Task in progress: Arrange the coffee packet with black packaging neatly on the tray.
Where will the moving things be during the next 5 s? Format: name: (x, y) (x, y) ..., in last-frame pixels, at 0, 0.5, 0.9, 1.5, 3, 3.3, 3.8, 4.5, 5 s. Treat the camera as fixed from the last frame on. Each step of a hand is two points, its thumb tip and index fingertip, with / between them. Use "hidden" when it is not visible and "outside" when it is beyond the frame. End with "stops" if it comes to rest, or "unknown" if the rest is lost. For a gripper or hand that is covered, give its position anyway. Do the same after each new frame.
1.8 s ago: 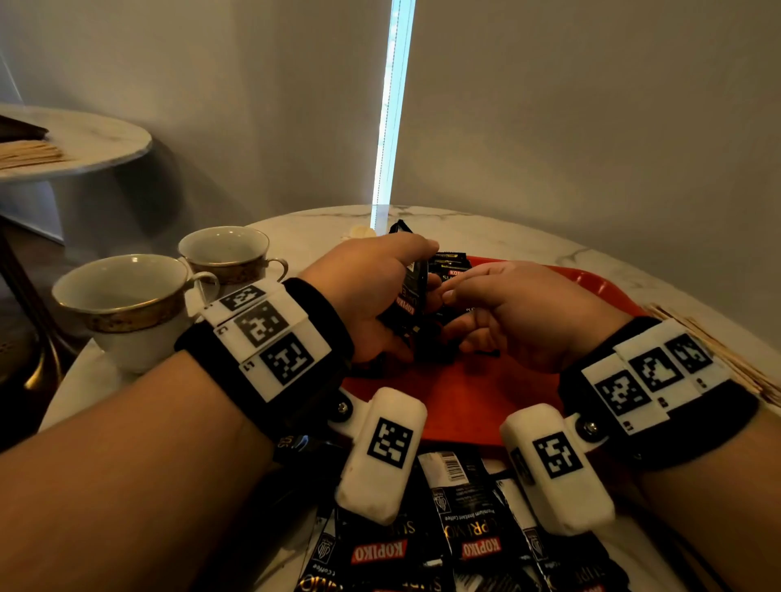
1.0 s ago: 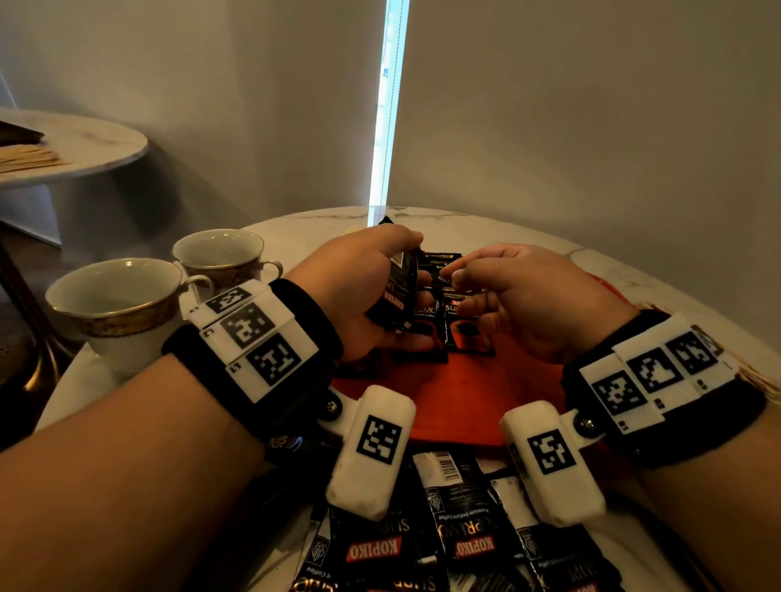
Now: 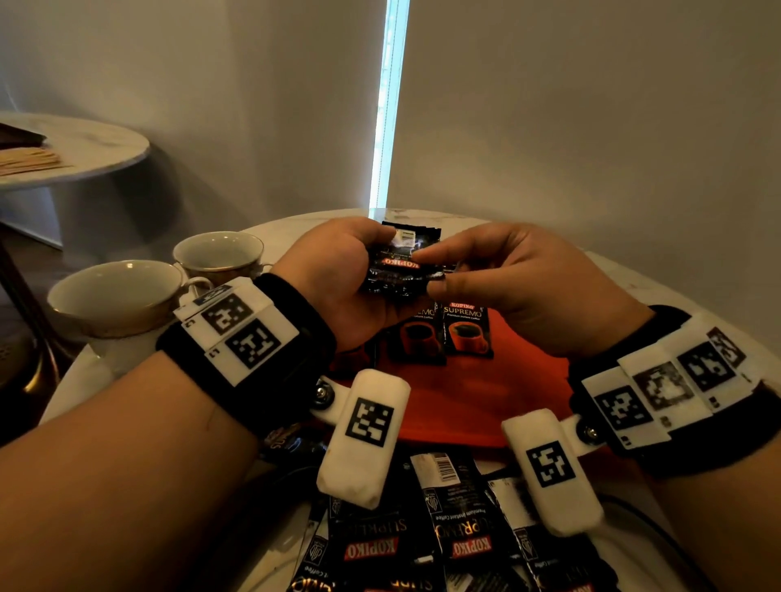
black Kopiko coffee packet: (403, 262) (440, 282) (438, 286) (487, 307) (470, 335) stops
black Kopiko coffee packet: hidden (385, 244) (392, 234) (370, 248) (373, 256) (375, 261) (383, 261) (405, 256) (409, 265)
left hand: (396, 233)/(424, 245) (426, 231)/(428, 218) (431, 239)/(432, 232) (401, 204)/(392, 216) (396, 205)/(404, 221) (390, 212)/(403, 223) (378, 238)/(413, 223) (402, 235)/(416, 228) (406, 242)/(426, 249)
right hand: (430, 287)/(416, 259) (454, 238)/(462, 242) (445, 245)/(454, 251) (499, 276)/(505, 277) (486, 306)/(489, 304) (485, 304)/(485, 302) (490, 286)/(497, 292) (432, 305)/(419, 254) (427, 292)/(419, 263)

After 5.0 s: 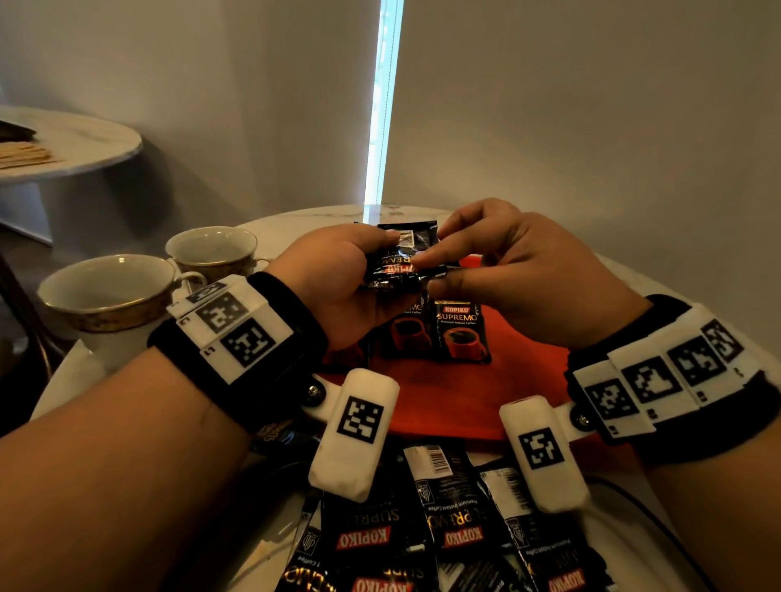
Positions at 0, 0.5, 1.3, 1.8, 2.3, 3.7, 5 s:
black Kopiko coffee packet: (403, 259) (437, 264) (415, 275) (418, 284) (418, 333) (414, 339) (413, 345)
black Kopiko coffee packet: hidden (374, 239) (370, 220) (357, 246) (386, 277) (384, 281) (434, 269)
left hand: (400, 236)/(420, 244) (417, 216)/(411, 217) (411, 229)/(406, 229) (379, 203)/(384, 219) (416, 241)/(422, 266) (414, 248)/(421, 272) (428, 228)/(432, 231)
right hand: (420, 285)/(412, 256) (459, 233)/(470, 233) (430, 251)/(444, 240) (447, 292)/(433, 281) (449, 322)/(429, 315) (446, 294)/(436, 305) (450, 239)/(455, 231)

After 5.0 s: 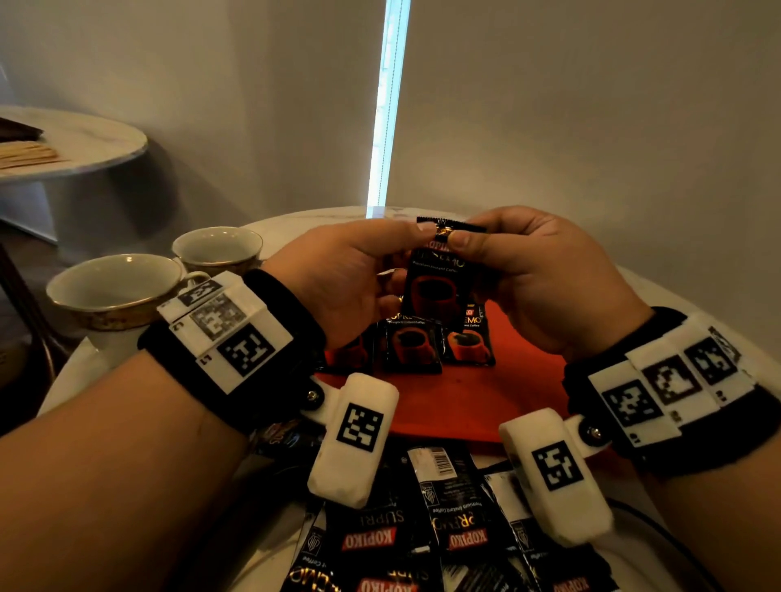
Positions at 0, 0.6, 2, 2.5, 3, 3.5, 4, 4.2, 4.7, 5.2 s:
black Kopiko coffee packet: (439, 271) (438, 288) (469, 341) (470, 343) (470, 343) (470, 342) (463, 344) stops
bunch of black Kopiko coffee packets: (384, 533) (384, 533) (384, 533) (384, 533) (384, 533) (384, 533) (384, 533) (384, 533) (384, 533) (381, 567)
left hand: (434, 230)/(438, 234) (431, 255)/(413, 250) (420, 228)/(426, 254) (437, 238)/(444, 265) (447, 260)/(451, 290) (443, 257)/(447, 287) (380, 209)/(388, 231) (373, 203)/(385, 227) (349, 185)/(368, 210) (346, 185)/(371, 212)
right hand: (456, 242)/(460, 233) (455, 251)/(458, 246) (481, 304)/(475, 304) (484, 309)/(485, 310) (483, 309)/(486, 310) (483, 301)/(483, 310) (499, 256)/(502, 268) (463, 278)/(452, 284) outside/(312, 497) outside/(294, 577)

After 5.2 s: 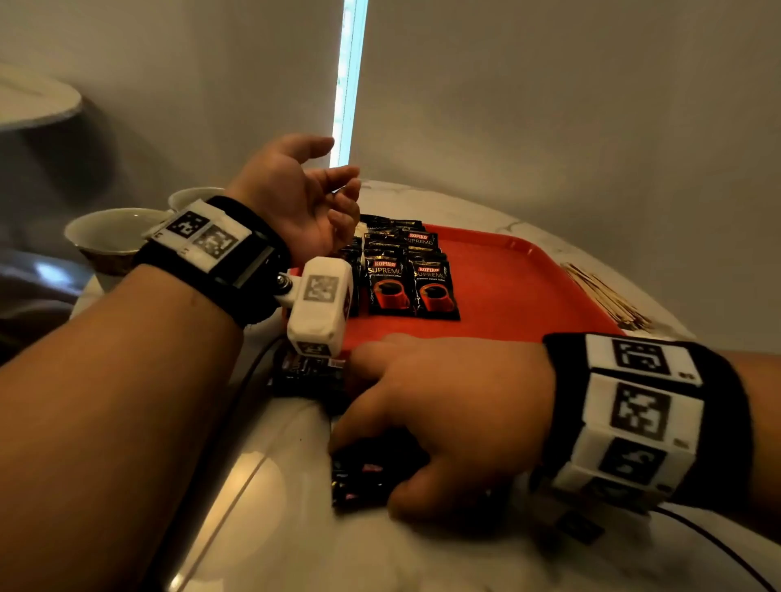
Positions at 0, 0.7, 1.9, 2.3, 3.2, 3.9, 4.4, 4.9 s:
bunch of black Kopiko coffee packets: (372, 464) (428, 413) (464, 224) (456, 173) (367, 200) (305, 159) (324, 185) (339, 211)
black Kopiko coffee packet: (307, 376) (307, 376) (307, 376) (307, 376) (307, 376) (322, 377) (347, 394) (409, 321)
left hand: (335, 151)/(357, 175) (335, 156)/(358, 181) (371, 152)/(387, 188) (390, 142)/(402, 191) (361, 151)/(400, 172) (286, 120)/(324, 128) (326, 153)/(340, 133) (351, 162)/(368, 178)
right hand: (385, 511)/(319, 450) (439, 428)/(373, 406) (504, 208)/(478, 178) (497, 154)/(480, 114) (395, 210)/(380, 152) (342, 415)/(333, 371) (355, 415)/(360, 378) (428, 312)/(438, 323)

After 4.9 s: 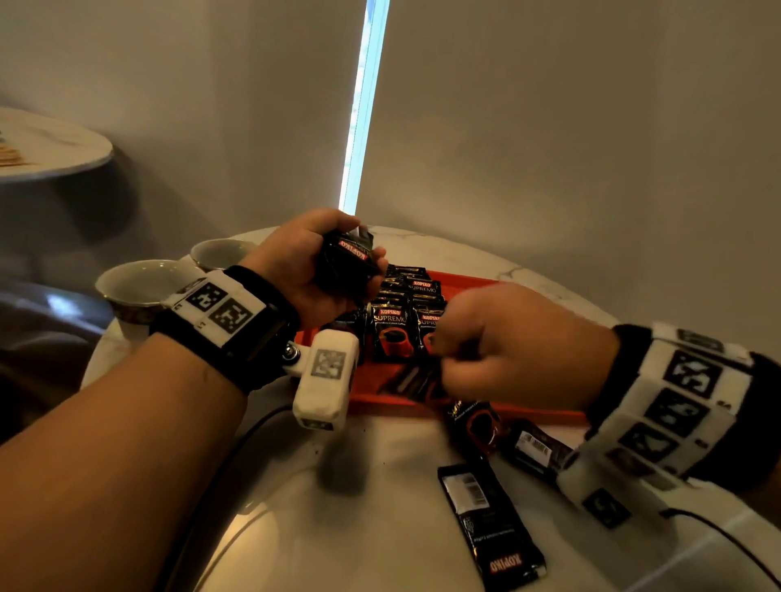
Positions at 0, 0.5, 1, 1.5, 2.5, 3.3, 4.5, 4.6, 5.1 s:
bunch of black Kopiko coffee packets: (348, 261) (377, 281) (397, 279) (391, 278) (385, 292) (395, 289) (384, 283) (383, 281) (365, 267)
black Kopiko coffee packet: (415, 380) (390, 269) (404, 279) (399, 283) hidden hidden hidden hidden hidden
black Kopiko coffee packet: (473, 426) (473, 426) (473, 426) (473, 426) (456, 427) (418, 282) hidden hidden hidden
black Kopiko coffee packet: (539, 453) (539, 453) (539, 453) (539, 453) (539, 453) (539, 453) (572, 483) (574, 482) (522, 529)
left hand: (362, 223)/(377, 237) (400, 220)/(426, 254) (399, 206)/(446, 262) (394, 258)/(412, 236) (402, 243)/(413, 266) (393, 229)/(427, 263) (399, 237)/(411, 258) (396, 235)/(408, 256) (373, 223)/(392, 242)
right hand: (433, 368)/(442, 378) (418, 275)/(411, 274) (383, 328)/(402, 266) (443, 318)/(446, 286) (448, 415)/(423, 362) (435, 290)/(445, 289) (530, 490)/(538, 445) (530, 483)/(537, 442) (444, 520)/(472, 448)

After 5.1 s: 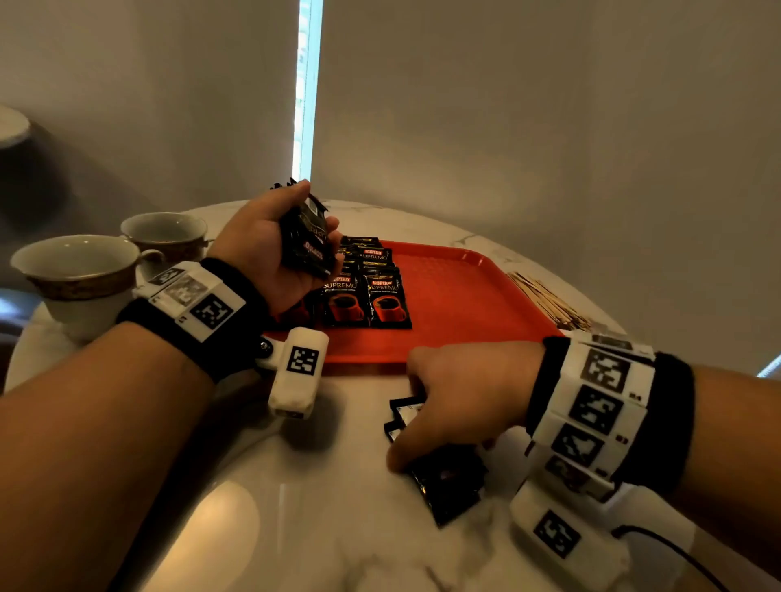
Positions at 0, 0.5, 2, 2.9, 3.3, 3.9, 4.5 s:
bunch of black Kopiko coffee packets: (306, 233) (320, 239) (387, 264) (399, 266) (399, 271) (378, 258) (365, 265)
black Kopiko coffee packet: (437, 446) (428, 426) hidden hidden hidden hidden hidden
black Kopiko coffee packet: (442, 482) (461, 457) hidden hidden hidden hidden hidden
left hand: (310, 187)/(332, 207) (327, 198)/(342, 207) (408, 223)/(430, 234) (401, 223)/(432, 254) (399, 231)/(433, 257) (384, 241)/(400, 242) (369, 251)/(376, 247)
right hand: (386, 458)/(416, 397) (420, 464)/(397, 401) (400, 250)/(401, 244) (379, 318)/(413, 256) (377, 315)/(415, 258) (399, 290)/(387, 231) (404, 270)/(398, 230)

